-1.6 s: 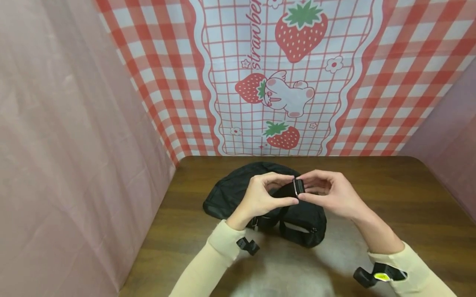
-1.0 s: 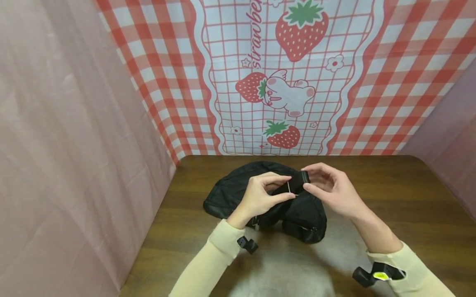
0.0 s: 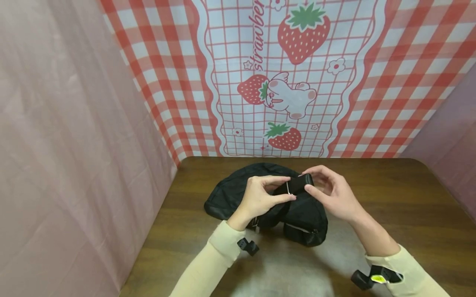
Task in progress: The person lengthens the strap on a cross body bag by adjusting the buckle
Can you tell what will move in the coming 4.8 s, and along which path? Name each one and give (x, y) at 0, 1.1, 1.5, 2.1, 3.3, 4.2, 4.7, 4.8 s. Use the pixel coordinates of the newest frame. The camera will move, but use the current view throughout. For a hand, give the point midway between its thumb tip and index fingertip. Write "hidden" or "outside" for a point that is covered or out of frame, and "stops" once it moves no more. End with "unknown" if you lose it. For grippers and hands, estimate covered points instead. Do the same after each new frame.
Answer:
left hand: (296, 187) (296, 189) (296, 190) (294, 188) (291, 188) (282, 175) (278, 174) (276, 174)
right hand: (307, 179) (303, 183) (300, 186) (298, 180) (304, 178) (281, 199) (291, 201) (295, 202)

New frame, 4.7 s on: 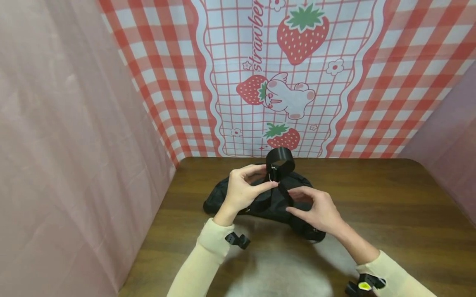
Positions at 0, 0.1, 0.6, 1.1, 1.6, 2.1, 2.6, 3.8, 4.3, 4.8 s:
left hand: (277, 175) (275, 174) (283, 177) (280, 177) (274, 179) (272, 182) (272, 181) (273, 183) (271, 182) (268, 182)
right hand: (291, 201) (295, 202) (284, 199) (282, 199) (292, 191) (292, 190) (296, 190) (295, 189) (298, 189) (304, 191)

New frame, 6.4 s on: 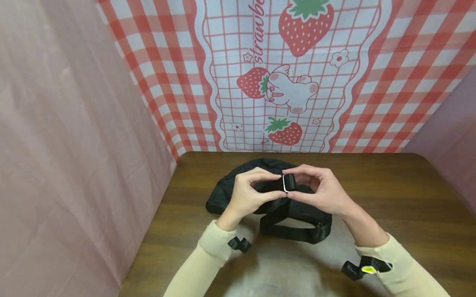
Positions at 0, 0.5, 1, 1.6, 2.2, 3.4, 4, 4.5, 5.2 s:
left hand: (286, 185) (287, 184) (290, 183) (289, 181) (289, 181) (282, 173) (273, 169) (276, 172) (268, 174)
right hand: (290, 183) (293, 179) (293, 181) (296, 173) (297, 171) (282, 195) (291, 187) (293, 185) (305, 185)

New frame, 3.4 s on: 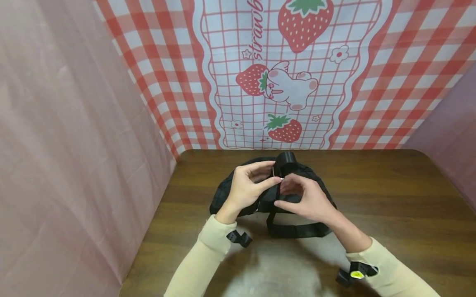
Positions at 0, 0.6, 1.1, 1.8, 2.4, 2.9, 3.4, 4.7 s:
left hand: (281, 171) (273, 167) (276, 170) (268, 172) (274, 173) (274, 176) (274, 178) unknown
right hand: (282, 193) (291, 185) (293, 183) (305, 182) (281, 196) (286, 180) (297, 183) unknown

